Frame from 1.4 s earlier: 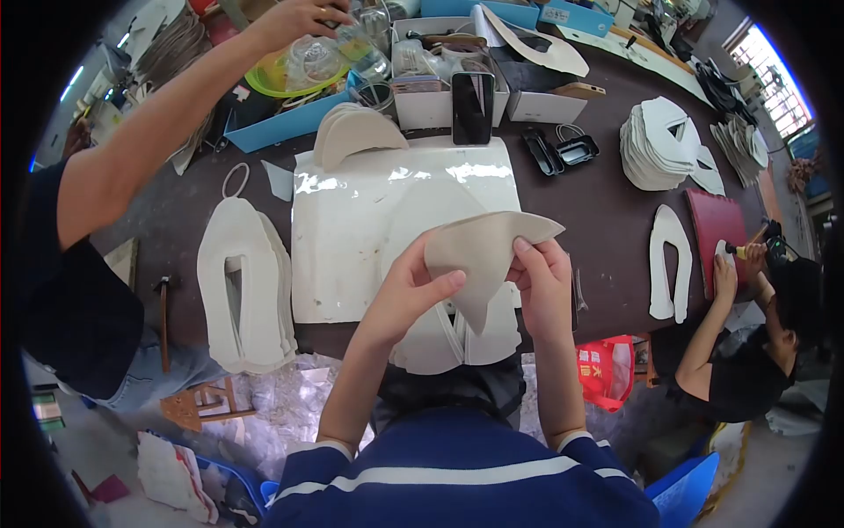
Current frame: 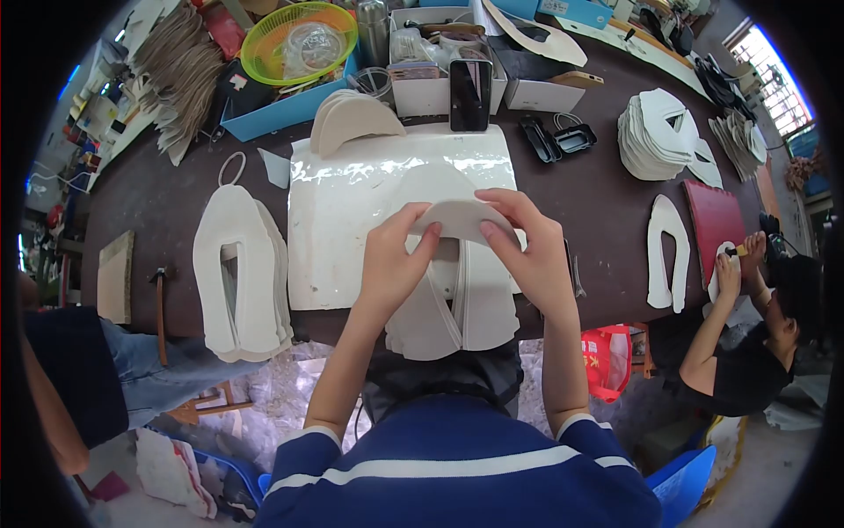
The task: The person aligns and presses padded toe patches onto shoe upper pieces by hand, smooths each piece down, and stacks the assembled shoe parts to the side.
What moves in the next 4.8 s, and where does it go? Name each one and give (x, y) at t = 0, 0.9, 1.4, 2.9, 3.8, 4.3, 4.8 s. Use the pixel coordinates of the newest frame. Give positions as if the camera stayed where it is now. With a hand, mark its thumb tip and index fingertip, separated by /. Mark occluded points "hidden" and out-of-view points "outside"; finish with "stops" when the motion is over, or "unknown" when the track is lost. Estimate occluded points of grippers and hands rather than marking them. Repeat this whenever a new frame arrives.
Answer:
crescent-shaped beige toe patch: (462, 218) (439, 205) (433, 190) (429, 191) (423, 187) (438, 203) (530, 187)
white U-shaped shoe upper piece: (425, 293) (425, 293) (425, 293) (425, 293) (425, 293) (419, 249) (234, 232)
left hand: (437, 233)/(435, 208) (412, 232)/(410, 227) (399, 214)/(389, 184) (401, 256)/(373, 244) (403, 253)/(388, 236) (405, 264)/(409, 240) (202, 261)/(205, 240)
right hand: (486, 223)/(487, 195) (482, 218)/(484, 206) (476, 201)/(468, 192) (482, 228)/(481, 214) (425, 241)/(422, 218) (436, 211)/(431, 191) (551, 189)/(547, 180)

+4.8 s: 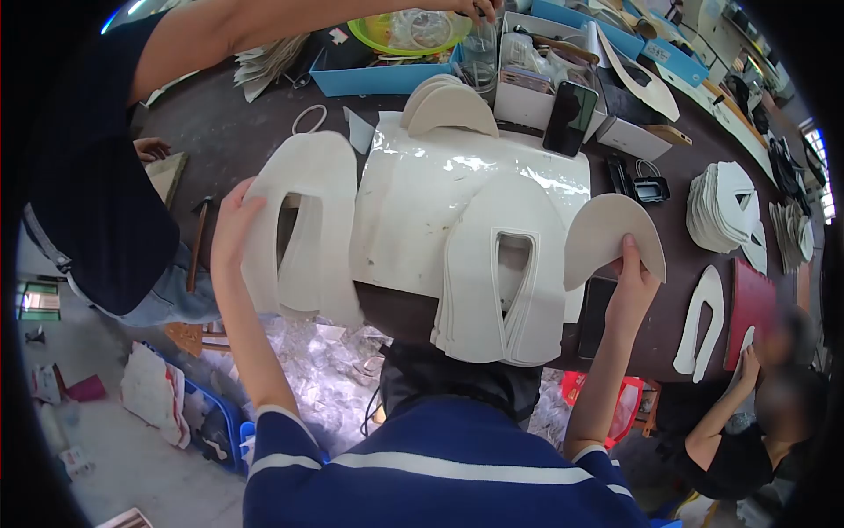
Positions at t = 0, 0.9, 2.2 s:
crescent-shaped beige toe patch: (612, 227) (514, 240) (515, 198)
left hand: (262, 203)/(270, 182) (499, 251)/(512, 244) (479, 209)/(473, 182)
right hand: (631, 236)/(627, 225) (499, 303)/(512, 264) (553, 219)/(550, 209)

